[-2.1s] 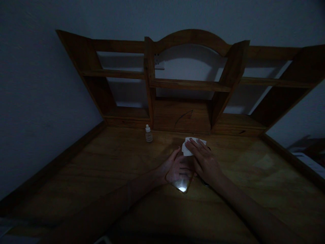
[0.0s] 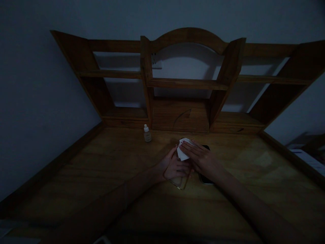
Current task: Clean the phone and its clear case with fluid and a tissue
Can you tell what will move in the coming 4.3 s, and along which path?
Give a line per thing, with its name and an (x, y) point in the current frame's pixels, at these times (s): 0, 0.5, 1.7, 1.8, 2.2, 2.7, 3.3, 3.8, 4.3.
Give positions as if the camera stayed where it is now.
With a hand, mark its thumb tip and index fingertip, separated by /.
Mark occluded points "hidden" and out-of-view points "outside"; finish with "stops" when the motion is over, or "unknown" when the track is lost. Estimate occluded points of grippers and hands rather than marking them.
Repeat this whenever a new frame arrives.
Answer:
clear phone case: (180, 164) (180, 164) (182, 166) (182, 166) (181, 163) (180, 160) (177, 156) stops
white tissue: (184, 150) (186, 148) (209, 133) (203, 135) (189, 145) (189, 148) (184, 155) (183, 164) (185, 169)
left hand: (176, 147)/(189, 157) (177, 147)/(190, 155) (178, 147)/(187, 149) (178, 148)/(187, 148) (175, 146)/(184, 148) (175, 146)/(181, 144) (171, 143)/(179, 143) (171, 143)/(180, 143) (170, 143)/(175, 142)
right hand: (191, 158)/(180, 147) (195, 153)/(183, 146) (216, 142)/(207, 133) (211, 143)/(202, 133) (199, 151)/(188, 143) (194, 154)/(185, 148) (188, 164)/(182, 158) (186, 169)/(183, 172) (188, 167)/(178, 170)

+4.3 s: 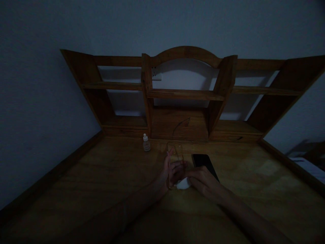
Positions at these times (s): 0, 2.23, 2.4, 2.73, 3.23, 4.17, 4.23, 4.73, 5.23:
clear phone case: (176, 165) (179, 174) (179, 175) (179, 175) (177, 172) (179, 177) (179, 177) (175, 166) (180, 166)
white tissue: (184, 181) (183, 160) (187, 157) (192, 153) (197, 157) (192, 154) (192, 153) (184, 154) (199, 151)
left hand: (169, 153)/(175, 151) (176, 155)/(187, 160) (177, 156)/(190, 164) (175, 155)/(184, 155) (175, 155)/(182, 155) (176, 157)/(189, 161) (175, 157)/(188, 161) (167, 152)/(176, 149) (180, 162)/(180, 160)
right hand: (188, 179)/(177, 182) (186, 173)/(176, 162) (188, 169)/(179, 158) (195, 163)/(184, 156) (203, 156)/(196, 153) (201, 156)/(194, 152) (201, 156)/(194, 151) (191, 164)/(183, 154) (203, 153)/(198, 148)

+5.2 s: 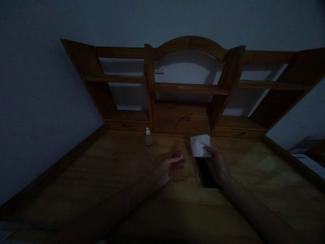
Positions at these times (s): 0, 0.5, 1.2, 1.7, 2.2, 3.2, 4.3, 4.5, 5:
white tissue: (201, 146) (185, 150) (183, 162) (183, 156) (178, 167) (185, 168) (189, 159) stops
left hand: (182, 156)/(182, 154) (179, 155)/(177, 144) (175, 149)/(176, 141) (176, 150)/(178, 142) unknown
right hand: (205, 147)/(201, 143) (188, 162)/(180, 152) (193, 165)/(183, 166) (186, 170)/(175, 158) (184, 177)/(174, 176) (192, 168)/(184, 173) (198, 161)/(188, 157) stops

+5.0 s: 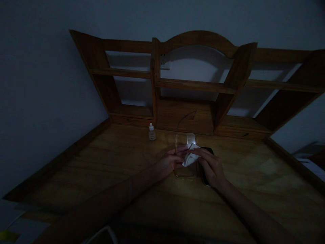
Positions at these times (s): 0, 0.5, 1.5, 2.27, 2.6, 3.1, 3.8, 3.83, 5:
clear phone case: (185, 156) (186, 156) (187, 156) (181, 159) (179, 158) (179, 155) (184, 162) (184, 162) (177, 154)
white tissue: (191, 156) (191, 156) (192, 143) (186, 151) (184, 154) (183, 167) (192, 143) (192, 143) (181, 159)
left hand: (185, 162)/(189, 148) (184, 163)/(189, 149) (184, 161)/(189, 151) (177, 146)/(184, 147) (178, 146)/(186, 147) (178, 147)/(183, 149) (183, 151)/(189, 153) (183, 151)/(189, 153) (174, 143)/(183, 145)
right hand: (201, 159)/(190, 153) (201, 157)/(190, 151) (194, 155)/(189, 142) (191, 160)/(183, 149) (189, 164)/(181, 153) (191, 171)/(182, 173) (199, 152)/(192, 141) (198, 152)/(192, 141) (189, 166)/(179, 159)

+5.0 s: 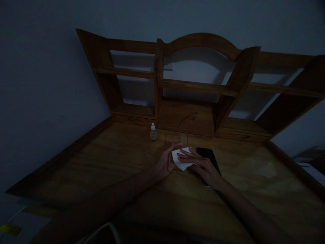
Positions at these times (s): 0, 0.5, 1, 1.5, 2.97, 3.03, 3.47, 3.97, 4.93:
clear phone case: (178, 154) (178, 154) (180, 157) (176, 151) (185, 171) (184, 171) (184, 170) (183, 167) (175, 151)
white tissue: (182, 159) (186, 164) (188, 148) (180, 165) (197, 146) (196, 146) (192, 148) (181, 161) (184, 165)
left hand: (175, 143)/(183, 145) (174, 143)/(182, 145) (178, 146)/(185, 148) (172, 140)/(179, 141) (184, 149)/(196, 163) (183, 148)/(195, 161) (178, 143)/(196, 162) (176, 143)/(185, 155) (169, 139)/(177, 140)
right hand: (190, 166)/(180, 159) (195, 165)/(186, 169) (196, 157)/(187, 148) (189, 173)/(177, 167) (201, 150)/(195, 142) (200, 152)/(193, 142) (197, 155)/(189, 144) (187, 169)/(177, 160) (191, 177)/(178, 166)

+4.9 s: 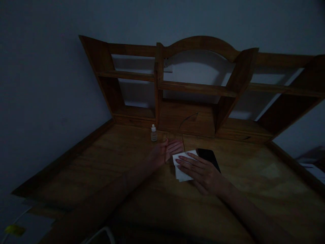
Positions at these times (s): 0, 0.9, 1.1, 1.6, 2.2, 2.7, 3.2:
clear phone case: (176, 152) (180, 163) (181, 164) (175, 150) (177, 154) (176, 153) (174, 154)
white tissue: (184, 166) (194, 156) (197, 147) (187, 155) (180, 163) (187, 161) (200, 147)
left hand: (170, 141)/(178, 141) (180, 147)/(188, 152) (180, 149)/(189, 152) (170, 142)/(178, 140) (170, 144)/(177, 143) (169, 143)/(177, 142) (172, 141)/(178, 145)
right hand: (192, 178)/(178, 167) (201, 162)/(191, 150) (203, 155)/(197, 141) (195, 166)/(186, 152) (185, 175)/(173, 165) (191, 174)/(180, 163) (207, 154)/(201, 143)

